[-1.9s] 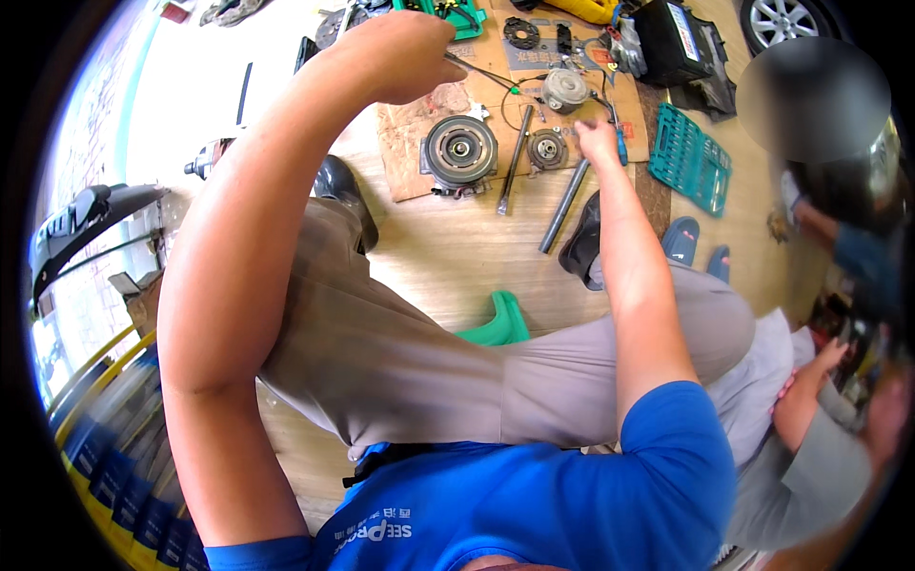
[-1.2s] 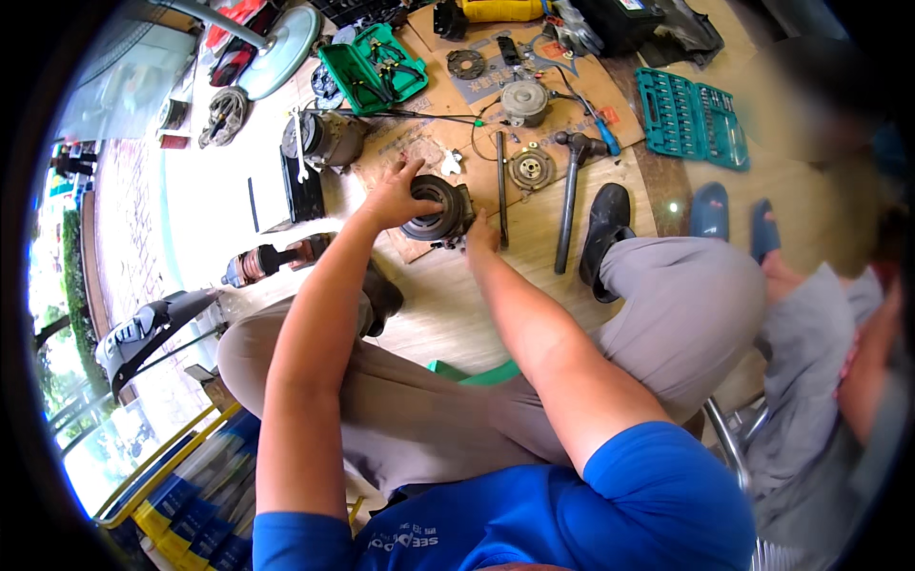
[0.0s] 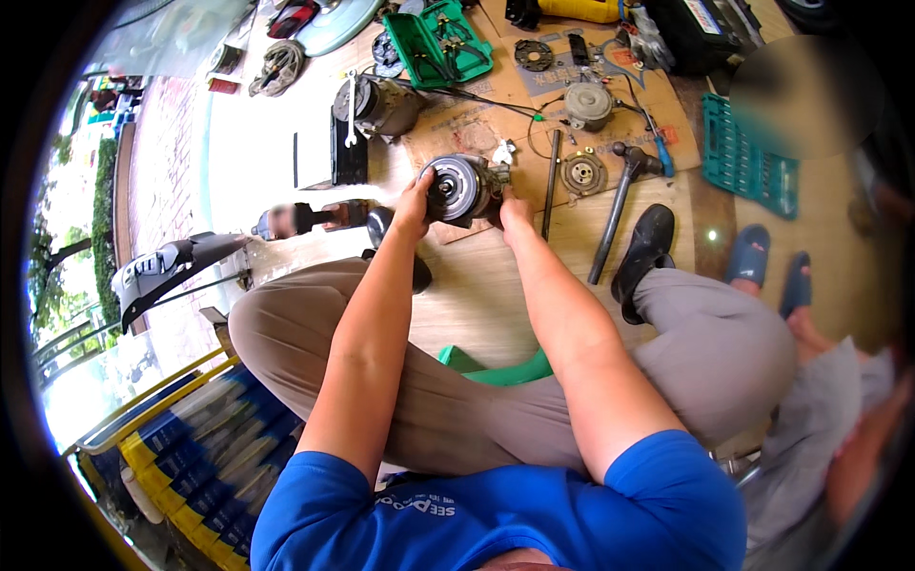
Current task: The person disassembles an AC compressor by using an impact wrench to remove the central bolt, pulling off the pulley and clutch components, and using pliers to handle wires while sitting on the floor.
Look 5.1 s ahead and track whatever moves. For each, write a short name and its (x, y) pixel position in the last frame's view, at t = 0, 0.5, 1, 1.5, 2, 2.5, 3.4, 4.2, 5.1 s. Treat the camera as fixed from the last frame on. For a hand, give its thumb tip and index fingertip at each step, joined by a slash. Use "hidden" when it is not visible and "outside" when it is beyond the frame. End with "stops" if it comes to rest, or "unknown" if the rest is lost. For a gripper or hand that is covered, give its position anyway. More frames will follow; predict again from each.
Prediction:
left hand: (429, 170)/(439, 171) (432, 192)/(440, 194) (445, 191)/(449, 195) (458, 184)/(460, 179) (445, 185)/(441, 180) (272, 78)/(280, 56) (284, 143)/(280, 138) (250, 152)/(239, 137) (275, 205)/(267, 137)
right hand: (504, 185)/(507, 198) (503, 164)/(508, 178) (520, 162)/(524, 171) (511, 169)/(516, 154) (515, 195)/(514, 184) (495, 197)/(518, 177) (474, 192)/(470, 184) (473, 193)/(471, 187) (488, 69)/(494, 63)

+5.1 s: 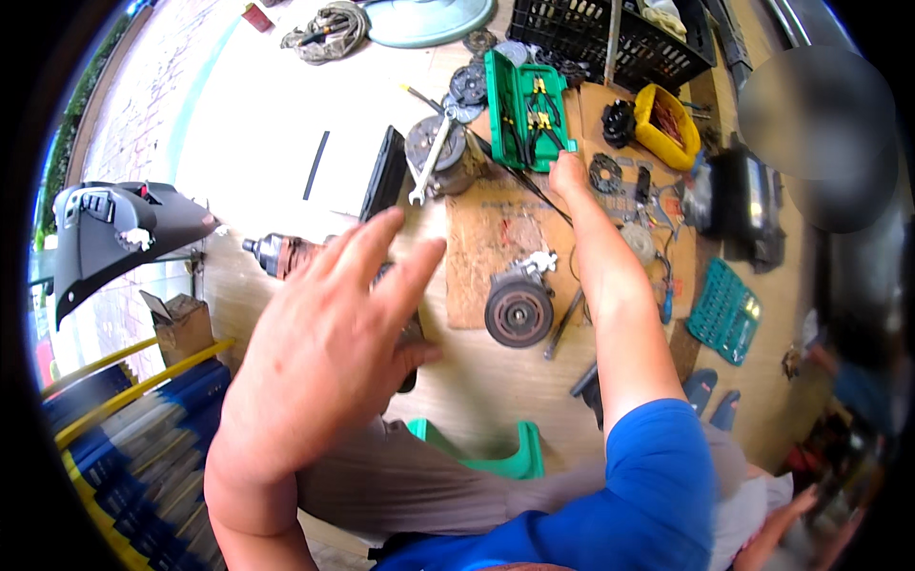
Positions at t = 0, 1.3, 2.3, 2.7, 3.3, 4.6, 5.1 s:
black and yellow snap ring pliers: (542, 133) (619, 273) (538, 372) (537, 345) (531, 339) (527, 340) (535, 316)
left hand: (411, 347)/(432, 242) (614, 372)/(608, 355) (534, 428)/(523, 393) (527, 407)/(516, 376) (518, 392)/(511, 365) (514, 380)/(511, 365) (517, 329)/(508, 347)
right hand: (555, 164)/(560, 158) (642, 380)/(646, 362) (553, 404)/(539, 401) (561, 384)/(552, 355) (555, 373)/(546, 346) (543, 367)/(532, 351) (538, 325)/(531, 328)

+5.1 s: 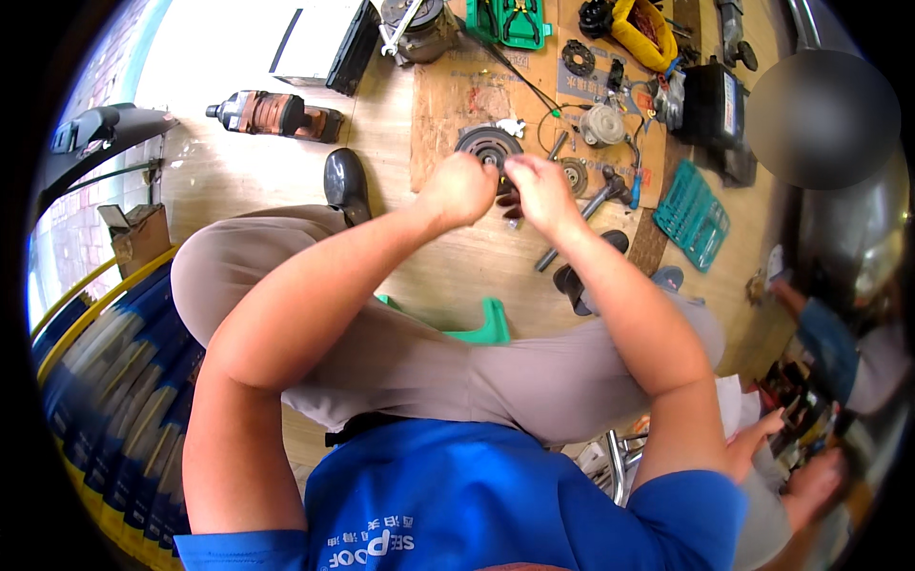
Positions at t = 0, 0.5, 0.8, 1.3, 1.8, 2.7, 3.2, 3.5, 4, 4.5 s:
black and yellow snap ring pliers: (502, 178) (496, 163) (508, 163) (527, 164) (514, 169) (513, 175) (520, 175) (513, 172) (522, 175) (523, 175)
left hand: (487, 166)/(476, 189) (490, 137)/(486, 170) (473, 121)/(493, 144) (511, 154)/(550, 148) (510, 153)/(548, 151) (509, 161)/(545, 154) stops
right hand: (509, 161)/(500, 170) (501, 180)/(496, 132) (526, 157)/(527, 151) (514, 141)/(537, 155) (516, 187)/(537, 175) (495, 194)/(526, 194) (530, 197)/(540, 189) (502, 191)/(530, 192) (531, 203)/(544, 192) (532, 208)/(541, 191)

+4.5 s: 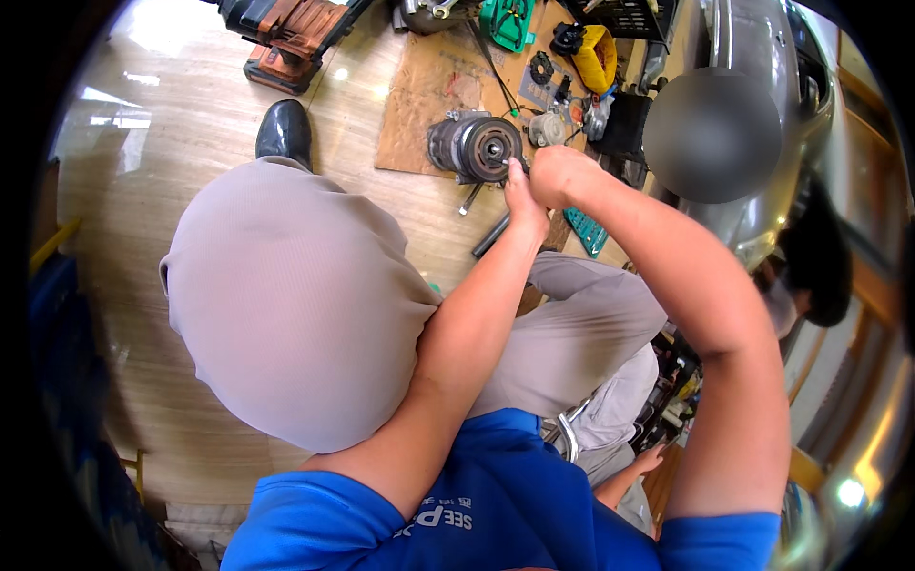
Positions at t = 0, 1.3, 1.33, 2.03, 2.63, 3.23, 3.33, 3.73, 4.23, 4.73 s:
black and yellow snap ring pliers: (525, 168) (525, 163) (525, 164) (578, 195) (549, 175) (547, 177) (548, 178) (547, 178) (542, 177) (541, 185)
left hand: (506, 158)/(531, 154) (511, 152)/(535, 159) (512, 152)/(537, 161) (519, 155)/(540, 172) (821, 117)/(794, 85) (677, 135)/(669, 104) (678, 142)/(671, 114) (671, 136)/(662, 109) (669, 129)/(656, 102) (665, 134)/(656, 110)
right hand: (552, 201)/(551, 186) (543, 188)/(553, 196) (543, 190)/(554, 197) (597, 218)/(596, 219) (554, 202)/(549, 196) (537, 203)/(532, 200) (536, 203)/(531, 199) (536, 204)/(532, 201) (528, 205)/(523, 203) (533, 214)/(530, 211)

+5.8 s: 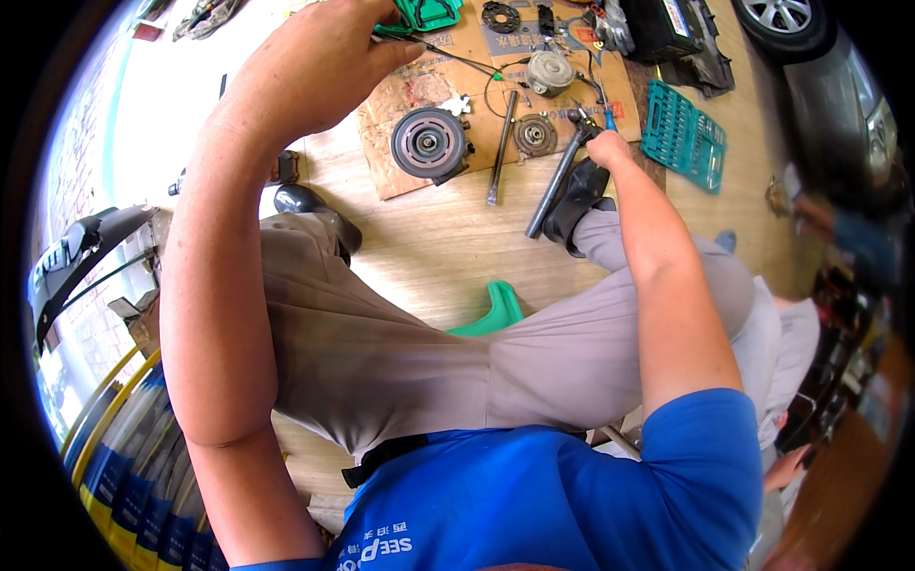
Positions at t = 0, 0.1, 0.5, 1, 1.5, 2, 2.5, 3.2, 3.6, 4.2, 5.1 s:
black and yellow snap ring pliers: (588, 124) (585, 122) (594, 102) (584, 106) hidden hidden hidden hidden hidden (587, 112) (587, 112)
left hand: (411, 43)/(393, 16) (410, 45)/(392, 16) (396, 61)/(377, 33) (393, 62)/(371, 39) (405, 59)/(371, 53) (325, 55)/(329, 53) (323, 65)/(346, 46) (344, 47)/(365, 10) (355, 35)/(351, 36) (392, 111)/(375, 123) (418, 134)/(410, 142)
right hand: (595, 142)/(602, 144) (591, 140)/(601, 142) (586, 121)/(612, 120) (577, 121)/(608, 120) (543, 102)/(570, 93) (446, 143)/(449, 121) (425, 173)/(425, 103) (424, 170)/(416, 104) (466, 110)/(479, 102) (443, 115)/(450, 120) (430, 131)/(446, 127)

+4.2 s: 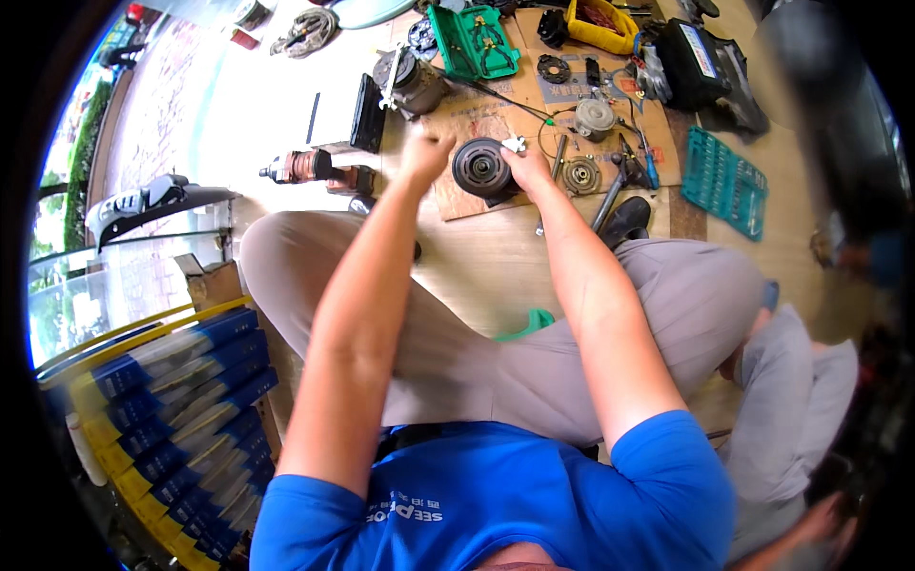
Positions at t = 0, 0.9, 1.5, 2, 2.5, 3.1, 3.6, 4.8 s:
left hand: (452, 139)/(438, 149) (475, 163)/(468, 172) (477, 165)/(466, 174) (477, 161)/(452, 140) (485, 191)/(473, 132) (487, 194)/(482, 139) (488, 188)/(467, 134) (477, 167)/(460, 177)
right hand: (497, 151)/(504, 158) (486, 164)/(500, 163) (497, 163)/(505, 167) (507, 174)/(499, 172) (486, 171)/(501, 175) (484, 175)/(494, 177) (484, 171)/(490, 174) (488, 160)/(505, 168)

